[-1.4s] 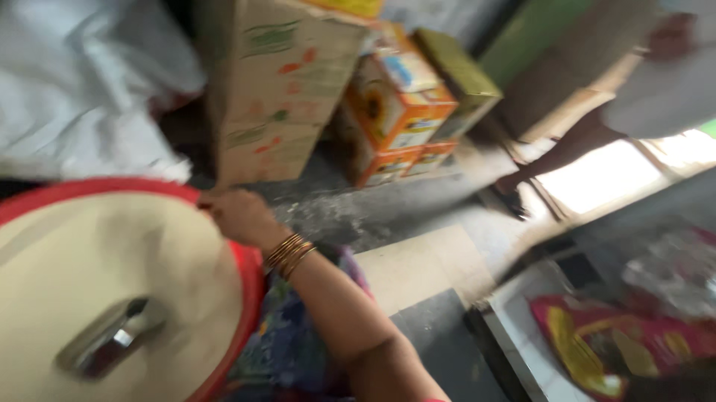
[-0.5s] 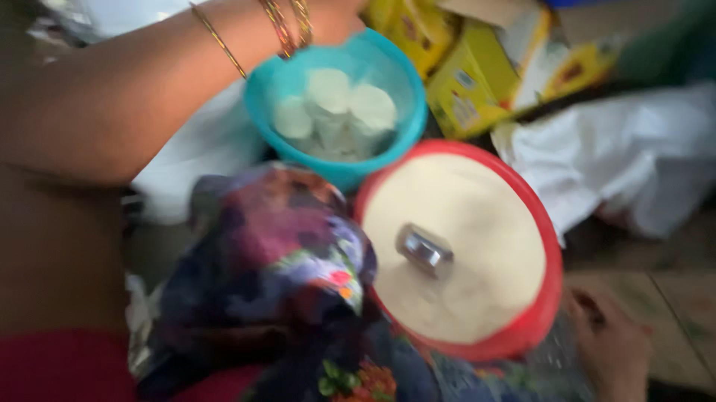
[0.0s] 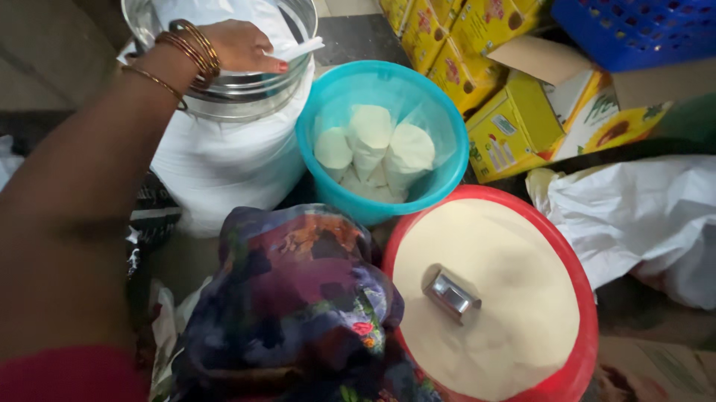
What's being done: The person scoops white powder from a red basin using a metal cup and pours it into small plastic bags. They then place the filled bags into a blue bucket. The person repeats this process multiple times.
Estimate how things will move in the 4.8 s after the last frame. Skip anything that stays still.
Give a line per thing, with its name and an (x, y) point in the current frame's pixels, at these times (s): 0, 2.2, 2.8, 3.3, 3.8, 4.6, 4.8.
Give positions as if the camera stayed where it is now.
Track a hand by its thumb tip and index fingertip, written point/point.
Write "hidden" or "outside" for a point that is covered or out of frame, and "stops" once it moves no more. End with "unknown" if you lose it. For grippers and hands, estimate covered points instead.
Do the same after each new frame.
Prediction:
small clear plastic bag: (285, 49) hidden (550, 357) (563, 350) (573, 337) (540, 336) (591, 325)
right hand: (588, 377)/(592, 360) (566, 350)/(569, 338) (622, 342)/(614, 328) (567, 344)/(611, 331) (547, 329)/(606, 322) (584, 338)/(575, 330) (642, 348)/(642, 343)

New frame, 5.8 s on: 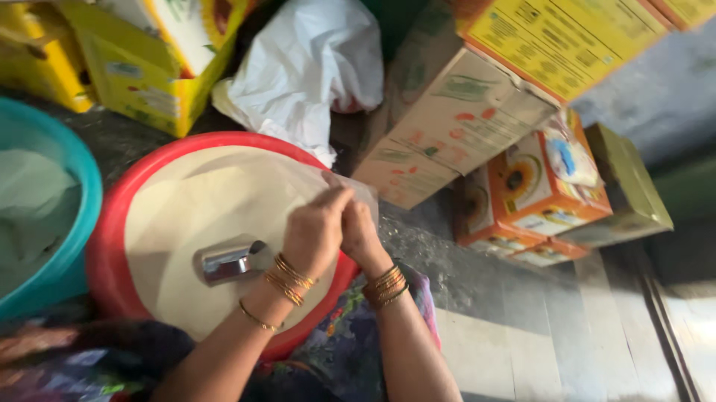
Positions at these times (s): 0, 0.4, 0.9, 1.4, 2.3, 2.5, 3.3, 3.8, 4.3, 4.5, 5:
steel cup with handle: (233, 262) (233, 262) (233, 262) (233, 262) (233, 262) (233, 262) (233, 262) (233, 262) (233, 262) (233, 262) (244, 247)
small clear plastic bag: (319, 190) (364, 196) (366, 213) (341, 196) (296, 204) (290, 195) (282, 193) (312, 216) (311, 214) (304, 220) (303, 219)
left hand: (341, 206)/(349, 191) (406, 308)/(411, 312) (374, 268)/(393, 243) (318, 220)/(334, 185) (263, 214)/(289, 191) (269, 205)/(269, 178) (236, 201)/(241, 189) (264, 217)/(277, 195) (277, 194)/(282, 184) (252, 193)/(257, 186) (271, 258)/(257, 247)
right hand: (330, 204)/(328, 190) (335, 201)/(345, 167) (354, 217)/(357, 193) (303, 201)/(308, 177) (327, 199)/(312, 171) (328, 209)/(320, 169) (335, 212)/(320, 168) (359, 216)/(337, 184) (354, 219)/(332, 187) (347, 222)/(325, 190) (345, 220)/(322, 191)

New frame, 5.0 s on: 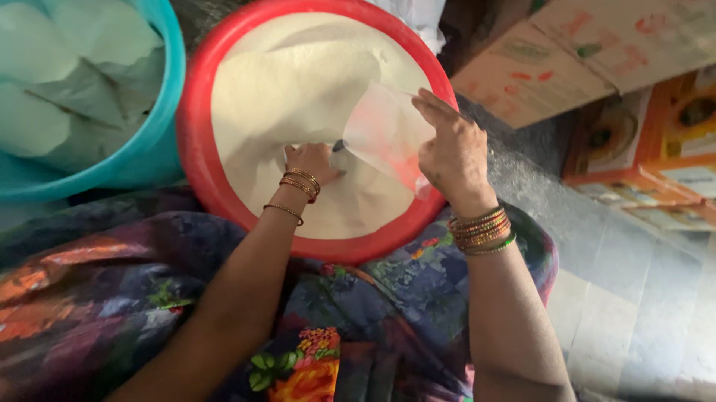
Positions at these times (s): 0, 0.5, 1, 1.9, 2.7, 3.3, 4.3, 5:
steel cup with handle: (315, 156) (264, 67) (288, 132) (295, 125) (331, 124) (373, 116) (274, 78) (294, 172)
small clear plastic bag: (386, 134) (386, 128) (388, 131) (390, 147) (398, 156) (413, 189) (385, 163) (387, 159)
left hand: (340, 173)/(328, 159) (293, 104)/(292, 100) (312, 164)/(310, 167) (276, 113)/(270, 116) (386, 134)/(363, 121) (422, 138)/(423, 141) (308, 74)/(289, 63) (322, 182)/(319, 182)
right hand: (437, 144)/(416, 102) (438, 137)/(417, 92) (440, 139)/(413, 97) (434, 148)/(412, 107) (423, 150)/(404, 108) (404, 137)/(409, 117) (408, 181)/(424, 100) (410, 171)/(428, 98)

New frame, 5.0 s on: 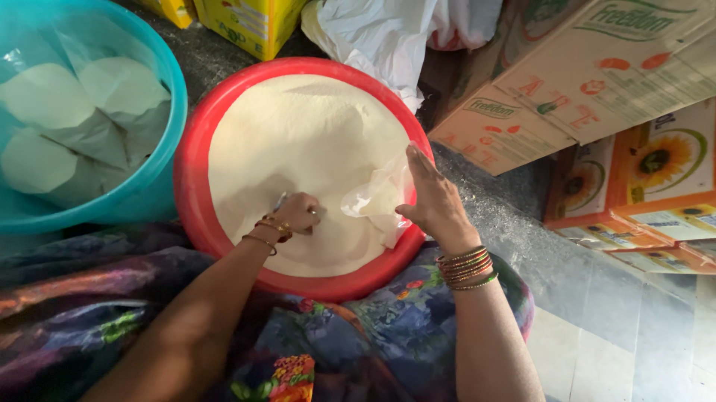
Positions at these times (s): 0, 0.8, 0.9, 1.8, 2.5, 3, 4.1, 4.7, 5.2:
steel cup with handle: (289, 210) (334, 159) (353, 168) (365, 147) (355, 147) (273, 157) (309, 211) (358, 148) (377, 145)
small clear plastic bag: (377, 199) (378, 200) (380, 207) (395, 218) (385, 201) (380, 199) (386, 196) (387, 199) (399, 202)
left hand: (315, 220)/(313, 219) (310, 128)/(300, 138) (339, 141)/(331, 145) (411, 195)/(413, 175) (386, 158)/(367, 151) (302, 144)/(286, 142) (298, 191)/(298, 193) (351, 143)/(335, 134) (403, 189)/(402, 174)
right hand: (399, 210)/(414, 145) (396, 208)/(409, 146) (398, 208)/(408, 147) (414, 198)/(411, 149) (423, 200)/(415, 150) (422, 202)/(414, 152) (428, 204)/(418, 153) (425, 203)/(414, 155) (425, 201)/(414, 168)

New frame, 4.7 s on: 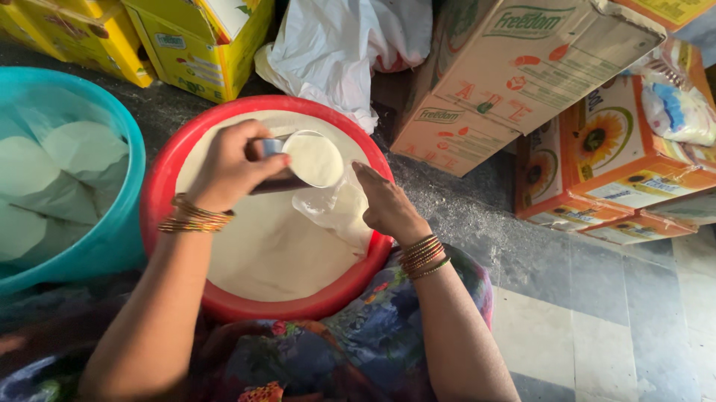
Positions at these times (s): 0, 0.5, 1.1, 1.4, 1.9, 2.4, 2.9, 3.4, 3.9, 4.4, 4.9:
steel cup with handle: (295, 163) (311, 157) (320, 141) (292, 132) (230, 198) (277, 229) (283, 160) (301, 140) (304, 142) (273, 138) (209, 228)
small clear plastic bag: (339, 208) (352, 209) (359, 219) (343, 205) (339, 208) (341, 205) (343, 210) (351, 211) (359, 220) (343, 208) (348, 211)
left hand: (287, 159)/(271, 153) (342, 194)/(336, 179) (349, 201)/(352, 197) (322, 172)/(310, 167) (277, 220)/(275, 218) (262, 219)/(262, 220) (276, 161)/(261, 158) (348, 189)/(343, 179) (348, 197)/(352, 187) (315, 172)/(308, 161) (340, 186)/(326, 183)
right hand: (375, 206)/(357, 163) (376, 205)/(361, 175) (379, 205)/(365, 169) (381, 204)/(367, 161) (381, 206)/(366, 163) (382, 206)/(366, 164) (380, 207)/(363, 165) (379, 206)/(362, 165) (379, 204)/(366, 177) (384, 206)/(365, 161) (380, 208)/(366, 163)

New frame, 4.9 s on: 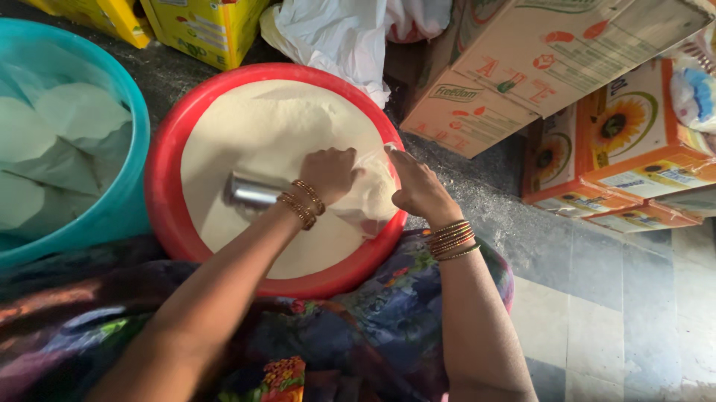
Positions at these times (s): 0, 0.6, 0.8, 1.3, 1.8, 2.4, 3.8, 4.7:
steel cup with handle: (257, 192) (257, 192) (257, 192) (257, 192) (257, 192) (257, 192) (257, 192) (256, 211)
small clear plastic bag: (369, 192) (369, 201) (366, 200) (349, 160) (371, 156) (414, 164) (401, 169) (391, 166)
left hand: (361, 167)/(347, 162) (362, 156)/(363, 159) (360, 153)/(363, 157) (318, 112)/(332, 94) (330, 124)/(348, 105) (393, 141)/(410, 121) (379, 156)/(382, 121) (279, 208)/(278, 206)
right hand: (403, 191)/(390, 144) (368, 247)/(378, 224) (375, 226)/(381, 230) (409, 168)/(404, 166) (426, 141)/(419, 148) (469, 146)/(462, 153) (437, 167)/(437, 169) (443, 165)/(438, 167)

